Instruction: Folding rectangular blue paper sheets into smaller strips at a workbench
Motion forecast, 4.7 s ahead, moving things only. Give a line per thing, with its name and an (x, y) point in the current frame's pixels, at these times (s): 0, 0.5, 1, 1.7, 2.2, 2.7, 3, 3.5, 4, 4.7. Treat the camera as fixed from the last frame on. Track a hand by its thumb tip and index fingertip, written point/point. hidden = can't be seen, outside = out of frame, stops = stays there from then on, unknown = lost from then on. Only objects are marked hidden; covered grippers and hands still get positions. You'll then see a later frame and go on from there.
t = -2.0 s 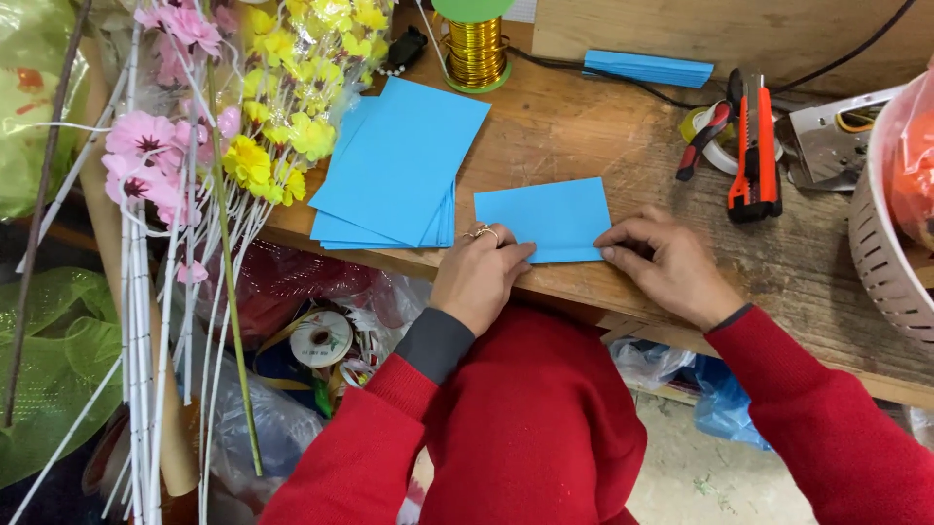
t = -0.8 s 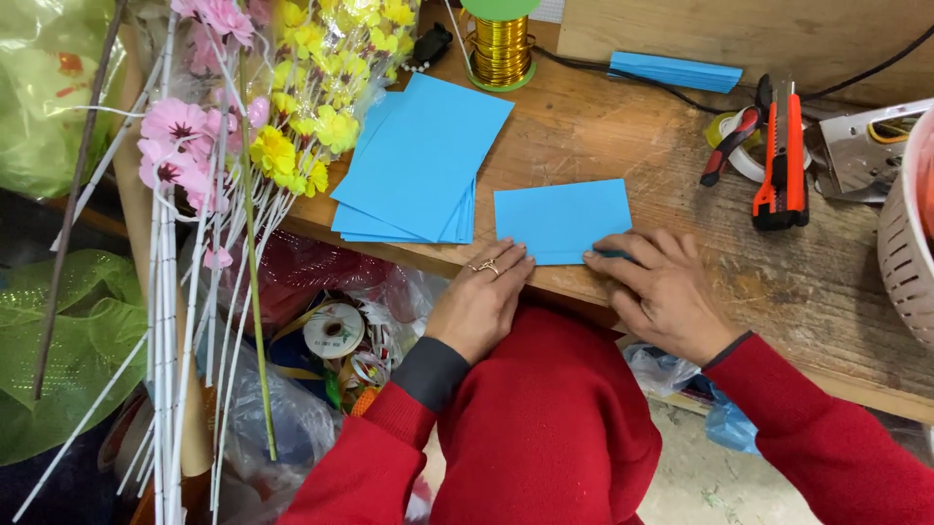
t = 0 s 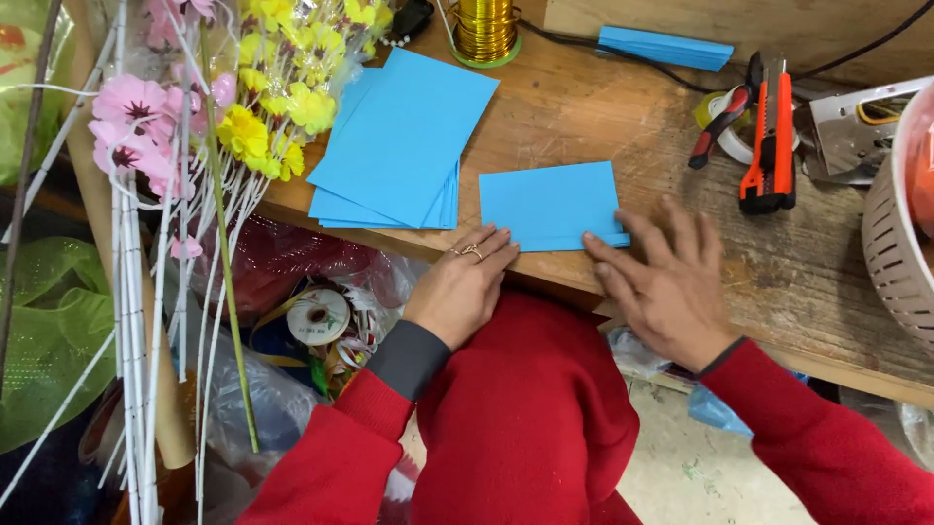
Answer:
blue paper sheet with accordion folds: (550, 207) (555, 206) (551, 209) (543, 210) (569, 188) (565, 202) (558, 204) (552, 208) (511, 472) outside
left hand: (501, 274)/(516, 249) (574, 302)/(571, 228) (519, 287)/(519, 240) (489, 292)/(459, 268) (579, 258)/(560, 210) (520, 237)/(534, 225) (520, 239)/(531, 233) (513, 250)/(464, 205) outside/(667, 377) outside
right hand: (604, 270)/(586, 240) (643, 268)/(626, 242) (646, 273)/(629, 241) (557, 291)/(552, 231) (569, 253)/(578, 213) (628, 237)/(684, 192) (598, 249)/(595, 234) (642, 228)/(633, 218) outside/(799, 474) outside

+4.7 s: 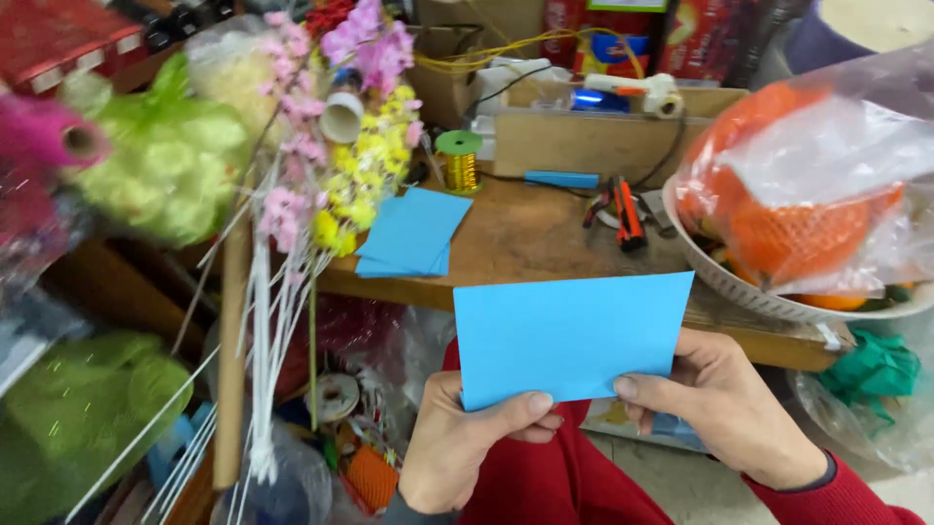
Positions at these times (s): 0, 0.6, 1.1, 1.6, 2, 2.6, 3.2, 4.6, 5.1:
blue paper sheet with accordion folds: (571, 340) (556, 329) (581, 436) (551, 482) (560, 492) (492, 312) (493, 315) (513, 322) (516, 303)
left hand: (546, 392)/(547, 382) (543, 394)/(521, 410) (500, 411)/(513, 399) (469, 486)/(475, 481) (514, 511)/(533, 438) (428, 345)/(429, 349) (481, 365)/(462, 348) (486, 371)/(479, 345) (496, 365)/(498, 349)
right hand: (617, 387)/(625, 389) (598, 375)/(606, 370) (640, 393)/(592, 391) (662, 495)/(602, 459) (624, 523)/(578, 493) (526, 395)/(520, 374) (533, 357)/(544, 360) (558, 346)/(580, 342) (523, 347)/(535, 352)

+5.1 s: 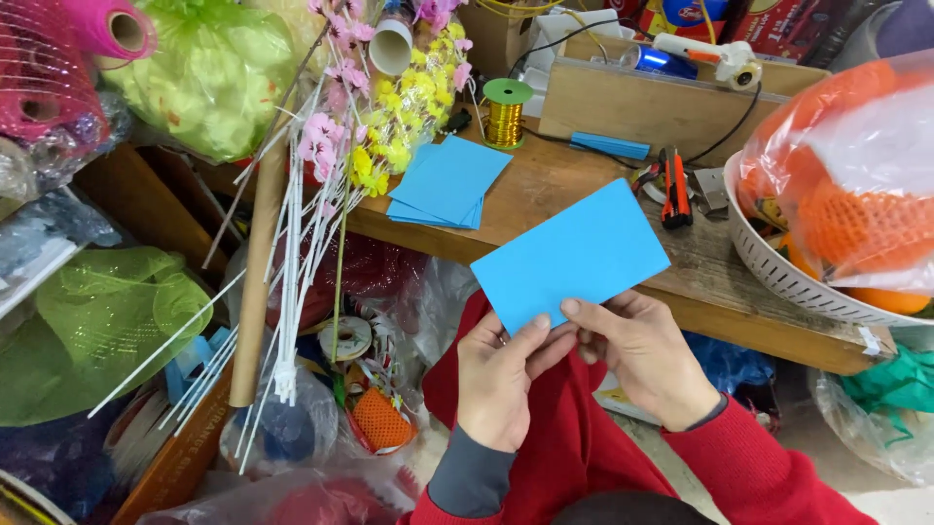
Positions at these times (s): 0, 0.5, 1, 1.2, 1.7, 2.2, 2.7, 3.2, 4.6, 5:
blue paper sheet with accordion folds: (571, 258) (585, 267) (590, 280) (587, 284) (577, 278) (589, 274) (580, 257) (577, 271) (543, 212) (540, 212)
left hand: (545, 318)/(546, 303) (573, 333)/(573, 328) (579, 343)/(582, 339) (580, 344)/(581, 339) (559, 339)/(556, 330) (544, 343)/(557, 306) (557, 335)/(568, 318) (558, 343)/(562, 326) (534, 236)/(536, 236) (534, 226)/(537, 227)
right hand: (571, 305)/(582, 312) (594, 300)/(616, 331) (649, 267)/(656, 330) (677, 248)/(659, 309) (660, 277)/(643, 292) (686, 263)/(667, 290) (575, 320)/(579, 330) (675, 260)/(679, 280) (564, 227)/(560, 224) (567, 221)/(563, 214)

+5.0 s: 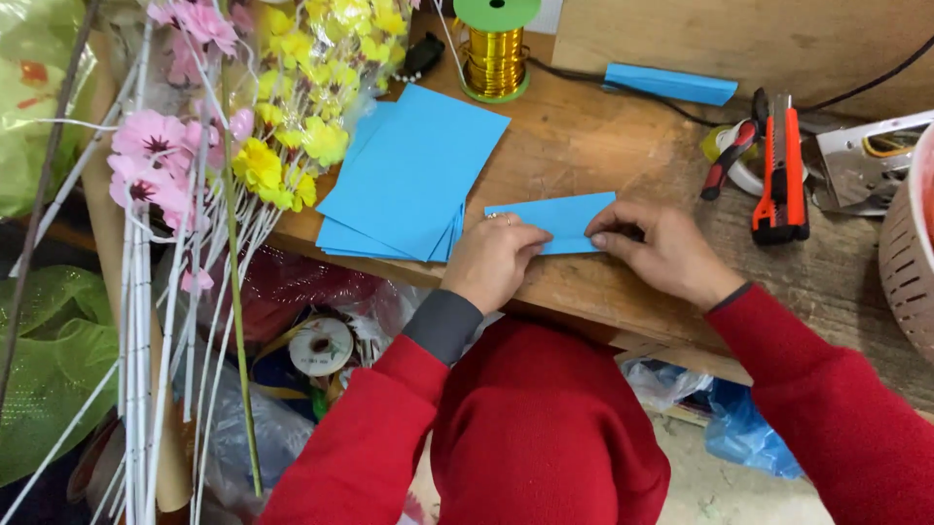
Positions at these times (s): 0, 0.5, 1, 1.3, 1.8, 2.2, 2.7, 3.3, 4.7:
left hand: (542, 247)/(547, 244) (543, 255)/(548, 240) (536, 264)/(548, 244) (501, 265)/(539, 240) (483, 261)/(507, 246) (489, 259)/(509, 246) (505, 293)/(517, 251) (503, 300)/(512, 255) (502, 300)/(512, 258)
right hand: (594, 243)/(587, 231) (593, 242)/(589, 233) (591, 261)/(570, 248) (574, 268)/(549, 252) (559, 260)/(524, 257) (556, 259)/(521, 257) (546, 281)/(524, 258) (549, 277)/(533, 254) (633, 273)/(622, 229)

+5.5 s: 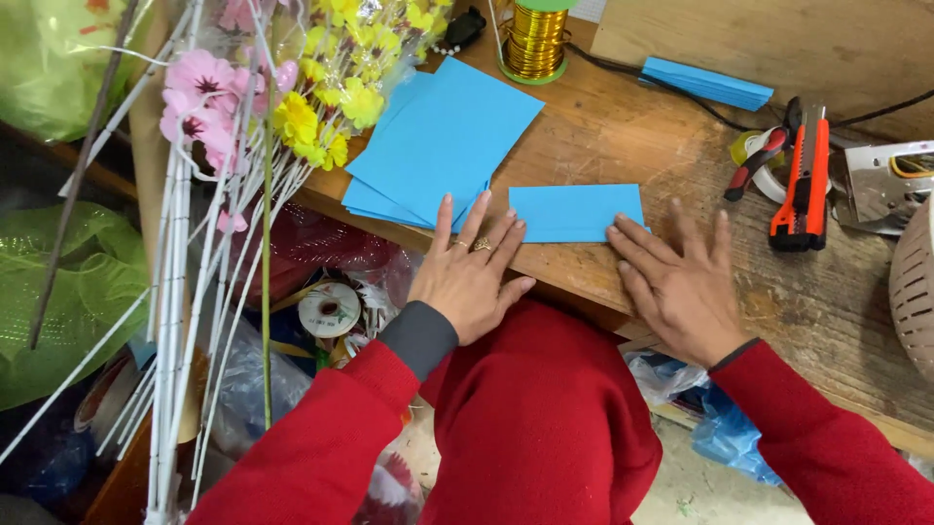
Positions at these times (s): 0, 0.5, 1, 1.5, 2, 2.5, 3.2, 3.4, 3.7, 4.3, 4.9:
left hand: (538, 280)/(521, 225) (535, 277)/(521, 223) (541, 292)/(505, 266) (563, 236)/(576, 201) (548, 247)/(565, 232) (542, 232)/(545, 229) (544, 236)/(544, 231) (542, 236)/(543, 233) (541, 236)/(544, 235) (538, 237)/(540, 237) (539, 239)/(540, 244)
right hand: (622, 269)/(607, 228) (656, 266)/(666, 219) (574, 268)/(579, 241) (632, 224)/(663, 184) (605, 263)/(602, 247) (605, 235)/(602, 222) (603, 238)/(600, 227) (603, 238)/(600, 227) (602, 243)/(592, 231) (569, 267)/(560, 234) (643, 266)/(632, 237)

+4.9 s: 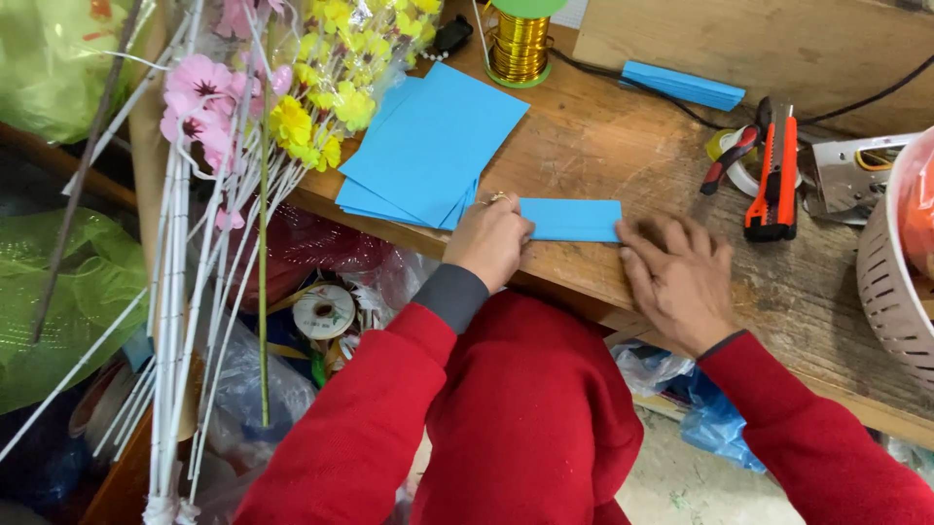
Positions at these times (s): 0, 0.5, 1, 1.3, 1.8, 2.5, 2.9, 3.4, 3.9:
blue paper sheet with accordion folds: (560, 220) (559, 215) (554, 219) (556, 219) (541, 200) (564, 213) stops
left hand: (527, 234)/(528, 239) (546, 254)/(536, 222) (544, 278)/(530, 223) (528, 275)/(511, 217) (557, 242)/(520, 220) (533, 231)/(550, 211) (532, 235)/(545, 223) (542, 224)/(541, 218) (542, 225)/(541, 220)
right hand: (626, 257)/(615, 229) (599, 267)/(592, 223) (600, 271)/(590, 227) (597, 265)/(591, 225) (561, 235)/(561, 208) (617, 233)/(608, 224) (598, 246)/(594, 226) (587, 224)/(586, 214) (586, 227)/(586, 216)

